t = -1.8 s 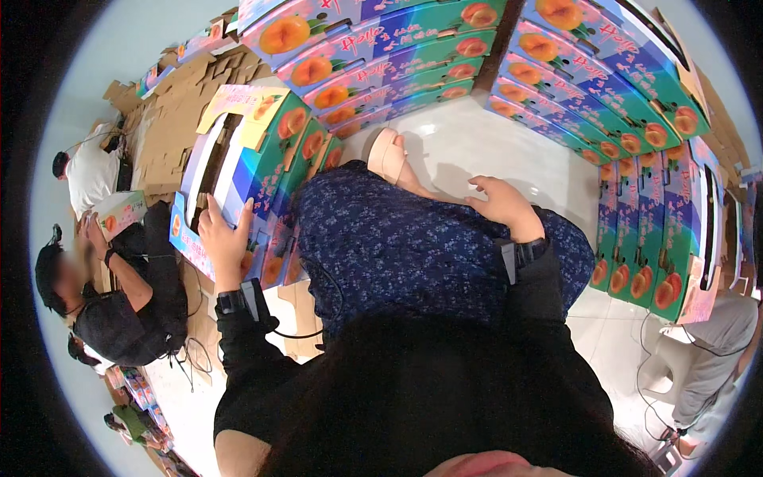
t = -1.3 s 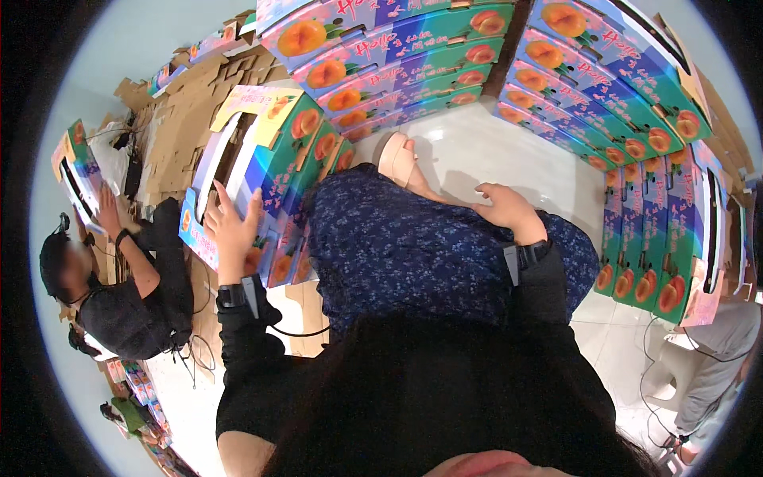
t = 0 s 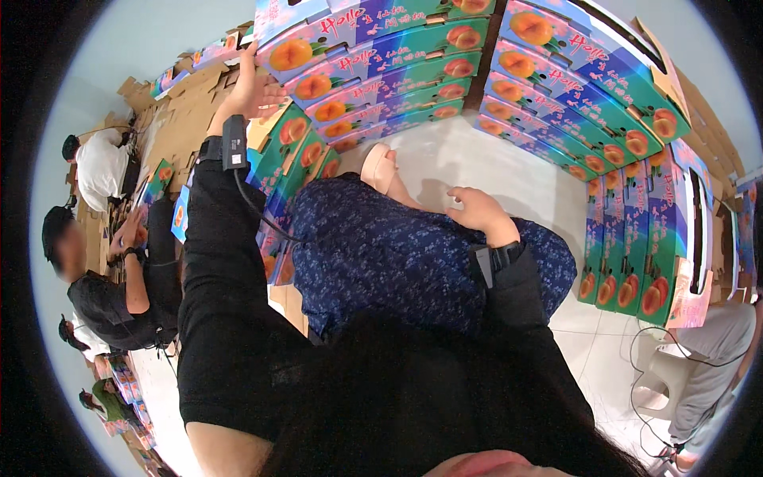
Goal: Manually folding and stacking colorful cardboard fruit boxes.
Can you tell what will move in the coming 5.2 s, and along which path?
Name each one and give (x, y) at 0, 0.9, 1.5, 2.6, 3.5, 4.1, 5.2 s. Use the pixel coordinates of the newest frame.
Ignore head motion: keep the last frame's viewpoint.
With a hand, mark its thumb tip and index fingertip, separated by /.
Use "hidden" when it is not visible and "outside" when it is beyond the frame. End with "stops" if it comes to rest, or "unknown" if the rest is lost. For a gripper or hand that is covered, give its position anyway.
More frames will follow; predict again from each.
colorful peach box: (364, 17) (367, 8) (343, 41) (553, 198) (689, 239) (682, 223) (668, 203)
left hand: (254, 45)/(278, 80) (259, 44)/(286, 36) (213, 141)/(219, 117) (371, 224)/(390, 146) (564, 279)/(574, 263) (567, 277)/(574, 260) (319, 140)/(327, 133)
right hand: (448, 212)/(450, 194) outside (470, 33)/(520, 28) (632, 340)/(622, 321) (696, 318)/(691, 305) (704, 273)/(725, 277) (445, 145)/(459, 124)

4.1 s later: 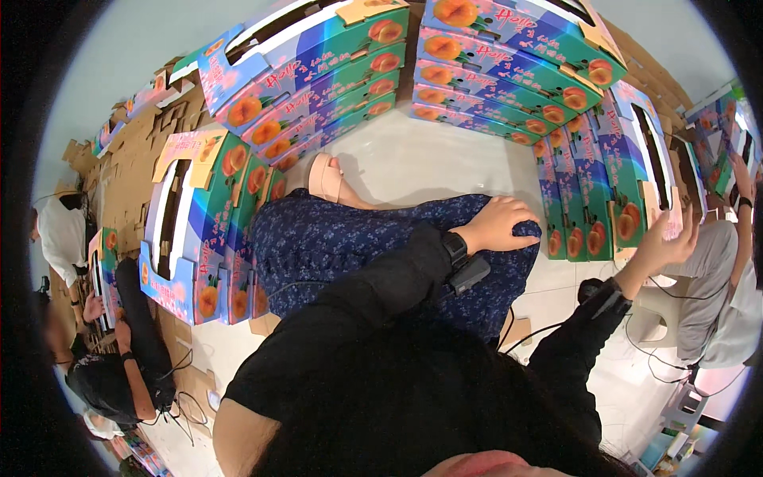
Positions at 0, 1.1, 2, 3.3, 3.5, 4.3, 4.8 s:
colorful peach box: (300, 54) (300, 54) (300, 54) (300, 54) (300, 54) (300, 54) (284, 58)
stack of colorful peach boxes: (331, 117) (331, 117) (338, 120) (330, 123) (332, 120) (327, 121) (341, 130)
left hand: (533, 241)/(535, 224) (261, 164)/(267, 156) (302, 169)/(290, 165) (306, 151)/(299, 153) (289, 165)/(283, 163) (284, 133)/(250, 143) (230, 118)/(210, 122)
right hand: (668, 207)/(691, 206) (385, 141)/(394, 118) (396, 102)/(400, 86) (386, 108)/(400, 91) (372, 119)/(390, 98) (396, 121)/(402, 105) (399, 123)/(403, 114)

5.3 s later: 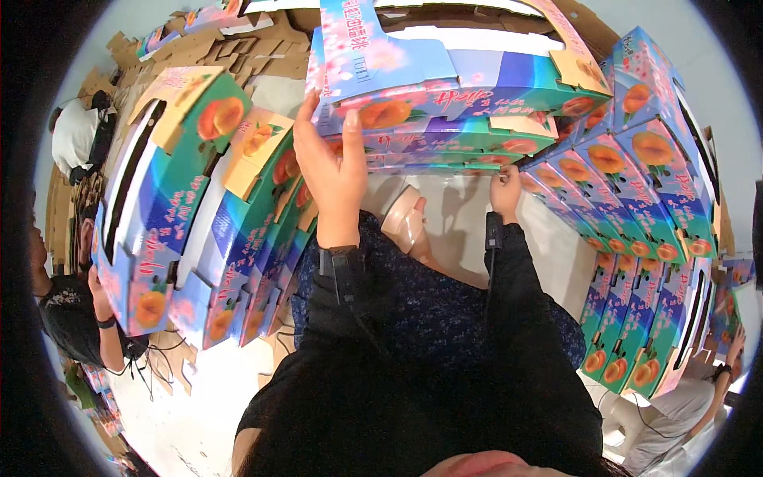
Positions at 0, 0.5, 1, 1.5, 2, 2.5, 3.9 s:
colorful peach box: (165, 197) (165, 197) (165, 197) (165, 197) (158, 189) (160, 203) (503, 296)
colorful peach box: (453, 66) (450, 67) (456, 53) (430, 60) (433, 63) (459, 78) (459, 78)
stack of colorful peach boxes: (441, 149) (449, 157) (421, 169) stops
left hand: (356, 115)/(315, 97) (365, 131)/(317, 107) (327, 156)/(331, 154) (248, 202)/(251, 198) (171, 200)/(131, 196) (190, 243)/(144, 215) (423, 391)/(486, 386)
right hand: (495, 175)/(499, 169) (515, 194)/(519, 189) (512, 66)/(523, 34) (439, 62)/(487, 51) (459, 71)/(473, 53) (513, 268)/(518, 266) (529, 399)/(549, 358)

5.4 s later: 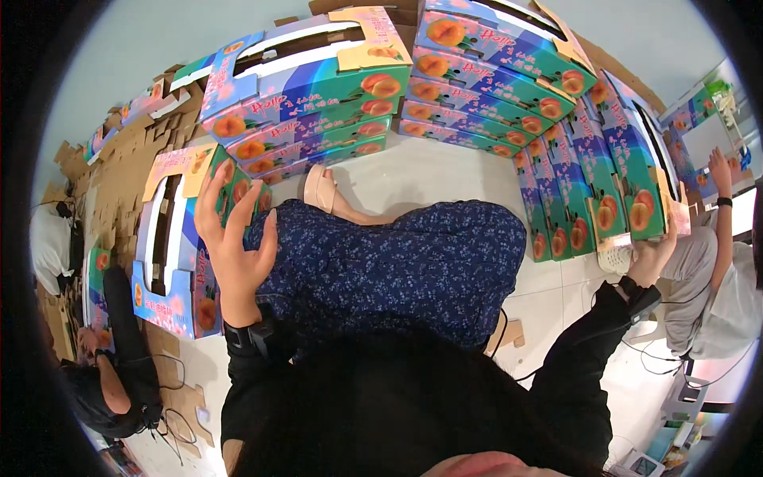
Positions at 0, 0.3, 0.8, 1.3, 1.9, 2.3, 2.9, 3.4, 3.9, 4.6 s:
colorful peach box: (600, 167) (600, 167) (601, 167) (599, 164) (599, 166) (599, 166) (616, 172) stops
colorful peach box: (638, 155) (635, 150) (672, 133) stops
left hand: (264, 217)/(257, 186) (270, 218)/(266, 191) (288, 222)/(284, 197) (296, 234)/(292, 212) (303, 238)/(300, 216) (310, 242)/(309, 221) (315, 243)/(316, 224) stops
right hand: (669, 213)/(658, 199) (669, 211)/(658, 203) (600, 206)/(643, 241) (592, 201)/(630, 246) (592, 197)/(630, 243) (593, 195)/(626, 243) (597, 211)/(623, 256) (596, 214)/(622, 258) (589, 213)/(620, 250) (537, 215)/(545, 205)

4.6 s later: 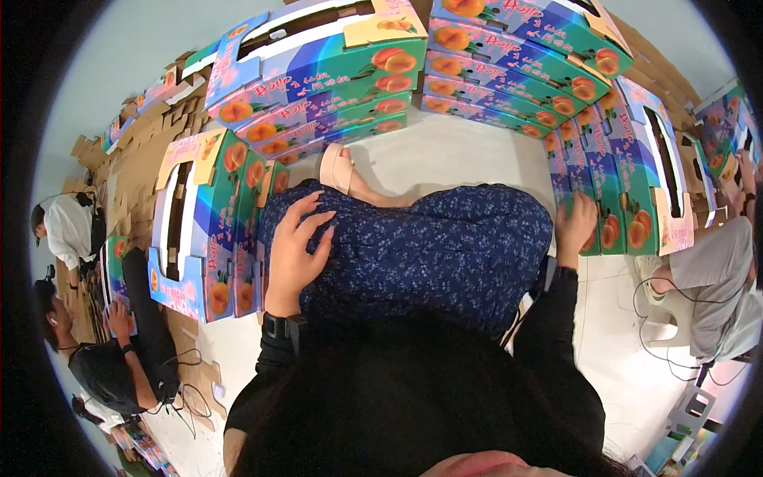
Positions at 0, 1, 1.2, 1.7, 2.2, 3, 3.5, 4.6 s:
stack of colorful peach boxes: (331, 122) (331, 122) (331, 122) (331, 122) (331, 122) (331, 122) (343, 126) (324, 139)
left hand: (328, 231)/(330, 214) (219, 242)/(188, 232) (219, 241)/(188, 231) (224, 237)/(191, 226) (223, 243)/(193, 231) (285, 163)/(284, 163) (295, 147)/(289, 156) (271, 162)/(271, 165)
right hand: (567, 206)/(575, 196) (552, 162)/(547, 142) (553, 167)/(549, 149) (560, 182)/(559, 169) (525, 172)/(527, 157) (412, 149)/(425, 129) (406, 137)/(420, 119) (393, 131)/(405, 134)

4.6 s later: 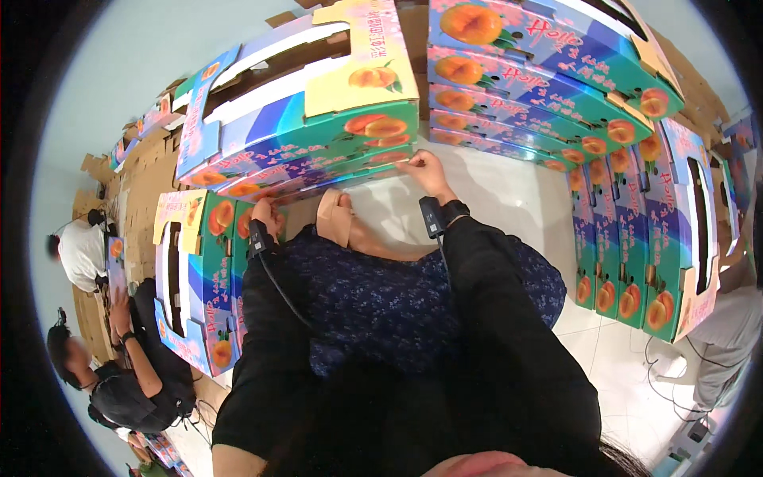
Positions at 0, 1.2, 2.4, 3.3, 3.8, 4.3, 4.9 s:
colorful peach box: (298, 95) (306, 98) (318, 96) stops
stack of colorful peach boxes: (322, 176) (322, 177) (340, 162) stops
left hand: (271, 196)/(270, 200) (268, 194)/(268, 197) (286, 192)/(286, 194) (289, 192)/(286, 197) stops
right hand: (399, 163)/(413, 166) (406, 172)/(411, 169) (418, 149)/(425, 144) (423, 144)/(426, 145) (430, 141)/(433, 141) (464, 146)/(464, 147) (472, 142)/(473, 146)

